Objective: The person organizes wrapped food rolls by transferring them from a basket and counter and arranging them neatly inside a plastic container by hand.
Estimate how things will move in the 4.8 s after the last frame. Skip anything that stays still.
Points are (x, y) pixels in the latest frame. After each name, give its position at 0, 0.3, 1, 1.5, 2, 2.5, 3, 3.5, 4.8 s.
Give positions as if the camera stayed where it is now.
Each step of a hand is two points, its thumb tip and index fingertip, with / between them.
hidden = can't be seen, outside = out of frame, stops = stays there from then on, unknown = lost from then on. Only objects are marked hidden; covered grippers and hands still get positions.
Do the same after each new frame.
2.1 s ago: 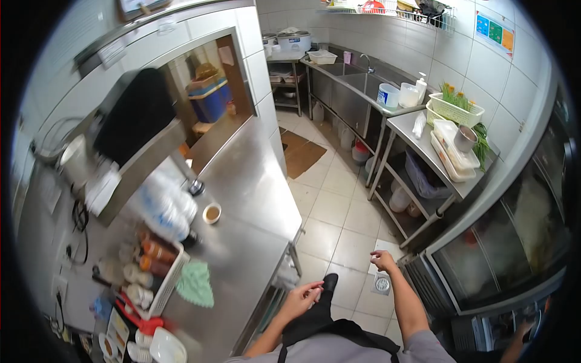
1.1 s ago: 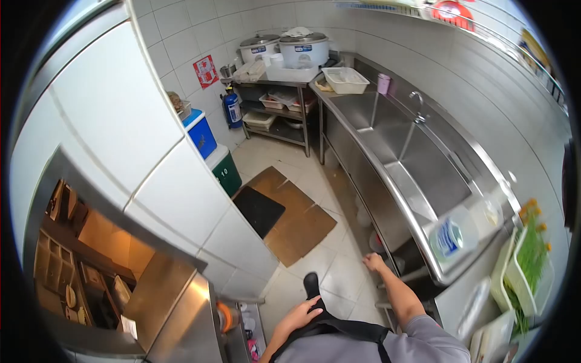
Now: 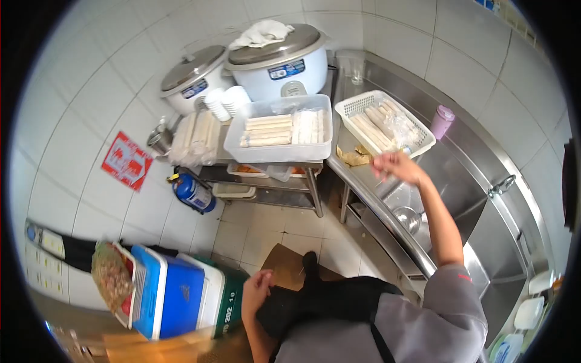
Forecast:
plastic-wrapped pack of rolls: hidden (391, 110) (388, 111) (390, 112) (333, 49) (249, 128) (251, 137) (261, 133) (266, 135)
plastic-wrapped pack of rolls: (306, 127) (306, 127) (306, 127) (306, 127) (306, 127) (306, 127) (306, 127) (306, 127) (306, 143)
left hand: (269, 275)/(271, 273) (269, 170)/(274, 170) (380, 111)/(376, 109) (381, 106)/(391, 87) (329, 55)/(330, 50) (228, 111)/(230, 107) (244, 139)/(245, 136) (263, 142)/(266, 130) (295, 111)/(296, 110)
right hand: (376, 163)/(372, 167) (396, 128)/(401, 120) (393, 119)/(400, 110) (391, 119)/(397, 109) (342, 57)/(339, 49) (248, 132)/(253, 135) (253, 148)/(254, 143) (282, 140)/(278, 129) (302, 111)/(303, 108)

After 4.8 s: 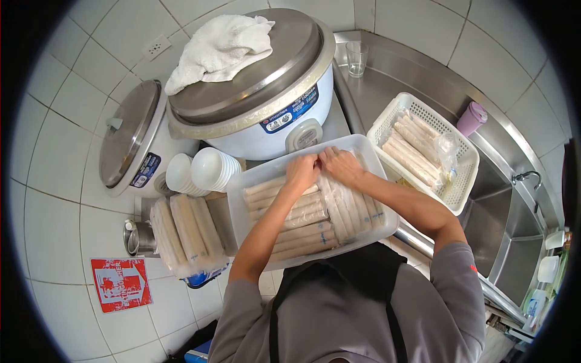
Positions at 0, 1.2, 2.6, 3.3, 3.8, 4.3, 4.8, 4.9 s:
plastic-wrapped pack of rolls: (343, 204) (345, 210) (370, 192) (368, 178) (282, 216) (279, 207) stops
left hand: (317, 165)/(317, 162) (319, 163)/(319, 163) (358, 192)/(360, 182) (358, 185)/(358, 169) (270, 209)/(269, 212) (357, 175)/(348, 184) (353, 171)/(347, 177) (359, 171)/(353, 176)
right hand: (327, 165)/(328, 158) (330, 168)/(337, 160) (374, 157)/(369, 141) (450, 170)/(454, 125) (370, 173)/(368, 165) (381, 183)/(384, 172) (381, 183)/(384, 176) (380, 183)/(383, 178)

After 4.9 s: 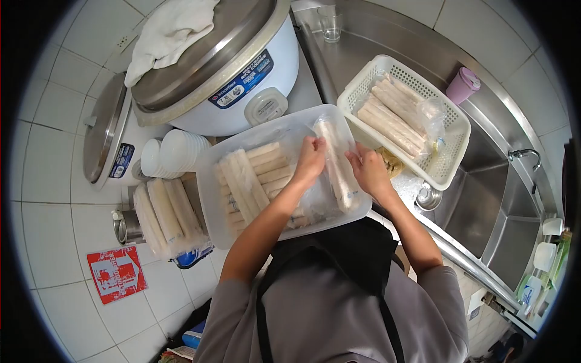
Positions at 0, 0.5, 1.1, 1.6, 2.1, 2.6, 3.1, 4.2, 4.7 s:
plastic-wrapped pack of rolls: (336, 165) (300, 161) (274, 186) (265, 178) stops
plastic-wrapped pack of rolls: (403, 100) (403, 100) (403, 100) (405, 101) (405, 103) (400, 96) (357, 83) (311, 179) (308, 183)
left hand: (327, 140)/(322, 145) (293, 146)/(280, 145) (264, 171)/(258, 162) (369, 139)/(368, 135) (403, 99)/(396, 104) (398, 82)/(395, 88) (364, 87)/(354, 70) (320, 159)/(325, 155) (377, 113)/(374, 112)
right hand: (347, 153)/(354, 148) (320, 158)/(333, 135) (281, 190)/(287, 188) (394, 114)/(400, 101) (397, 117)/(405, 94) (400, 103)/(406, 84) (381, 99)/(370, 78) (365, 122)/(359, 113) (391, 145)/(389, 106)

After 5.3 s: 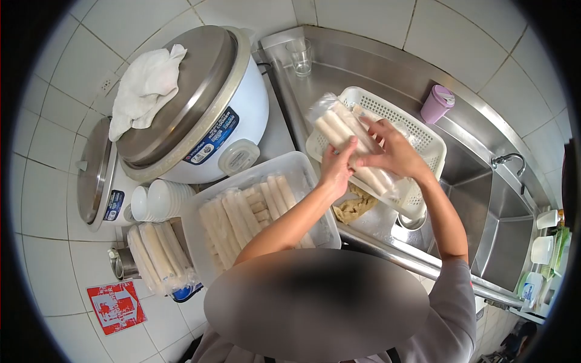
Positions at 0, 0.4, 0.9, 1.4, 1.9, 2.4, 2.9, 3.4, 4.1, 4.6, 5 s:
plastic-wrapped pack of rolls: (241, 218) (241, 218) (241, 218) (241, 218) (241, 218) (241, 218) (241, 218) (241, 218) (243, 232) (275, 218) (296, 208)
plastic-wrapped pack of rolls: (354, 147) (299, 179) (300, 212) (305, 214) (303, 209) (303, 209) (303, 209) (303, 209) (303, 209) hidden hidden
left hand: (354, 137)/(350, 137) (299, 174)/(296, 157) (290, 190)/(299, 176) (304, 195)/(303, 173) (314, 201)/(304, 171) (237, 190)/(228, 168) (204, 224)/(200, 219) (203, 228)/(197, 225) (226, 225)/(221, 220) (259, 221)/(254, 209) (300, 224)/(291, 215)
right hand: (361, 165)/(365, 118) (314, 195)/(313, 177) (308, 209)/(315, 194) (312, 232)/(311, 210) (322, 195)/(327, 187) (362, 169)/(364, 149) (359, 175)/(362, 154) (322, 152)/(323, 145) (243, 226)/(257, 216) (278, 213)/(293, 199) (303, 203)/(307, 188)

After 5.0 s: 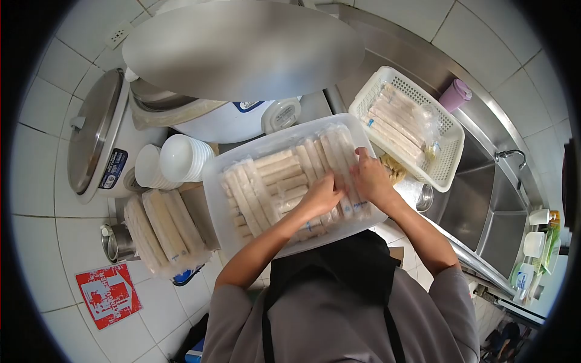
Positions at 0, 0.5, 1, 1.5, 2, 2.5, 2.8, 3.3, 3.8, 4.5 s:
plastic-wrapped pack of rolls: (251, 198) (251, 198) (251, 198) (251, 198) (251, 198) (251, 198) (253, 205) (261, 198) (313, 183) (326, 180)
left hand: (346, 188)/(333, 180) (349, 185)/(337, 175) (345, 179)/(332, 158) (329, 181)/(325, 166) (342, 172)/(342, 176) (339, 173)/(334, 171) (239, 206)/(230, 204) (252, 197)/(253, 194) (299, 181)/(296, 175) (323, 180)/(311, 180)
right hand: (353, 165)/(358, 151) (355, 173)/(358, 148) (340, 165)/(348, 150) (334, 169)/(329, 161) (369, 138)/(386, 110) (326, 161)/(325, 148) (269, 205)/(272, 193) (266, 196)/(268, 190) (326, 185)/(320, 181) (408, 145)/(408, 140)

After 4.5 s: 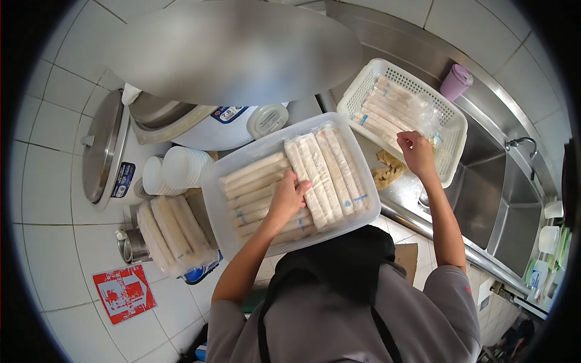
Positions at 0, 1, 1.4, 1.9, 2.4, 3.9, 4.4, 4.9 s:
plastic-wrapped pack of rolls: (405, 98) (405, 103) (405, 104) (398, 74) (245, 171) (253, 167) stops
plastic-wrapped pack of rolls: hidden hidden hidden (396, 119) (396, 119) (396, 114) (396, 95) (212, 211)
left hand: (310, 181)/(300, 182) (337, 144)/(321, 130) (393, 130)/(381, 115) (386, 99)/(376, 93) (188, 192)/(165, 174) (247, 177)/(224, 159) (334, 165)/(330, 138) (230, 194)/(228, 175)
right hand: (400, 139)/(400, 134) (398, 100)/(404, 87) (401, 102)/(403, 94) (409, 73)/(409, 65) (243, 161)/(237, 153) (392, 116)/(400, 111) (404, 93)/(398, 91) (264, 192)/(257, 167)

